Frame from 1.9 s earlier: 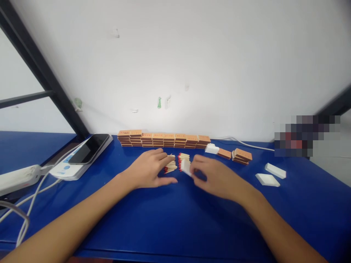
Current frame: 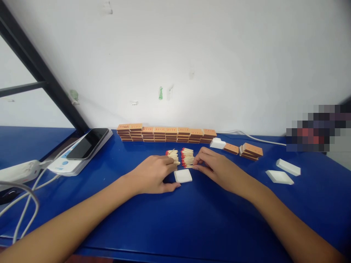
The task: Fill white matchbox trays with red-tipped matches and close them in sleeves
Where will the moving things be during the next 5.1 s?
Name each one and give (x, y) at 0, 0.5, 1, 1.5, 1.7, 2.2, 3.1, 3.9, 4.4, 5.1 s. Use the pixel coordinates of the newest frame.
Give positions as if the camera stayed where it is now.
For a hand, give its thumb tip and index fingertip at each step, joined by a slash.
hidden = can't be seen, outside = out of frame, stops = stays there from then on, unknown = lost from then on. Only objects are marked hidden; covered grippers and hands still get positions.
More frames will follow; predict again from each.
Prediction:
red-tipped match: (189, 167) (185, 173) hidden hidden hidden hidden hidden hidden hidden hidden
right hand: (195, 165)/(197, 168) (190, 172)/(191, 175) (196, 164)/(196, 167) (194, 164)/(191, 166) (194, 164)/(190, 166) (195, 165)/(195, 169) (193, 164)/(194, 167) (193, 164)/(189, 167) (189, 169)/(189, 172) (190, 163)/(189, 165)

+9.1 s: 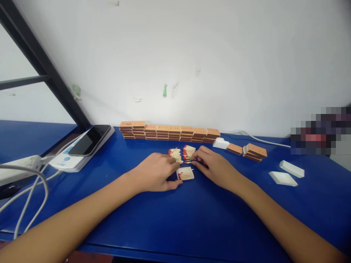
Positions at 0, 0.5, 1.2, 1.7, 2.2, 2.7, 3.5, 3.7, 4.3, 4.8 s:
red-tipped match: (189, 162) (186, 168) hidden hidden hidden hidden hidden hidden hidden hidden

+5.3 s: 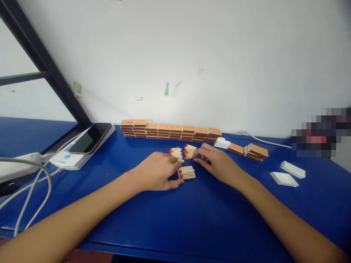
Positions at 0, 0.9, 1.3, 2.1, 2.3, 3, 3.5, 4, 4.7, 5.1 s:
red-tipped match: hidden (189, 161) (187, 163) (185, 167) hidden hidden hidden hidden hidden hidden
red-tipped match: hidden hidden hidden hidden hidden hidden (191, 158) (193, 164) (191, 165) (185, 169)
right hand: (196, 158)/(193, 159) (194, 160)/(195, 162) (193, 162)/(194, 165) (190, 167)/(189, 170) (191, 166)/(190, 167) (193, 161)/(193, 164) (197, 156)/(196, 157) (199, 161)/(199, 164) (196, 163)/(200, 166) (190, 166)/(192, 170)

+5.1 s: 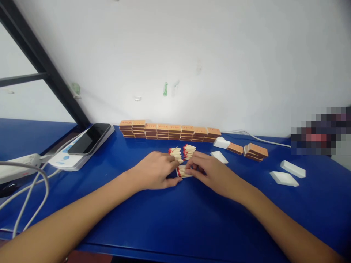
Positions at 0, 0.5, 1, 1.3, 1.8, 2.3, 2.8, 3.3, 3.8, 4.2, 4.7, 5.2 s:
right hand: (189, 166)/(191, 171) (194, 160)/(190, 160) (193, 160)/(193, 164) (192, 160)/(190, 162) (193, 159)/(191, 160) (193, 160)/(192, 162) (194, 161)/(194, 162) (195, 160)/(196, 163) (191, 162)/(190, 164) (192, 160)/(190, 161) (194, 158)/(194, 162) (190, 163)/(191, 168)

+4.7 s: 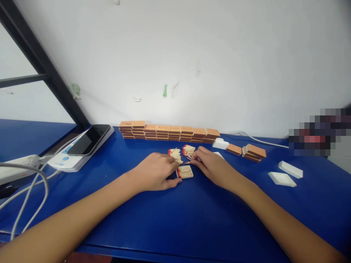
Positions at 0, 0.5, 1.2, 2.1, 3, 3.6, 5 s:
right hand: (193, 159)/(193, 163) (189, 164)/(190, 169) (187, 170)/(183, 171) (188, 171)/(188, 174) (193, 160)/(197, 162) (195, 160)/(197, 162) (199, 156)/(198, 158)

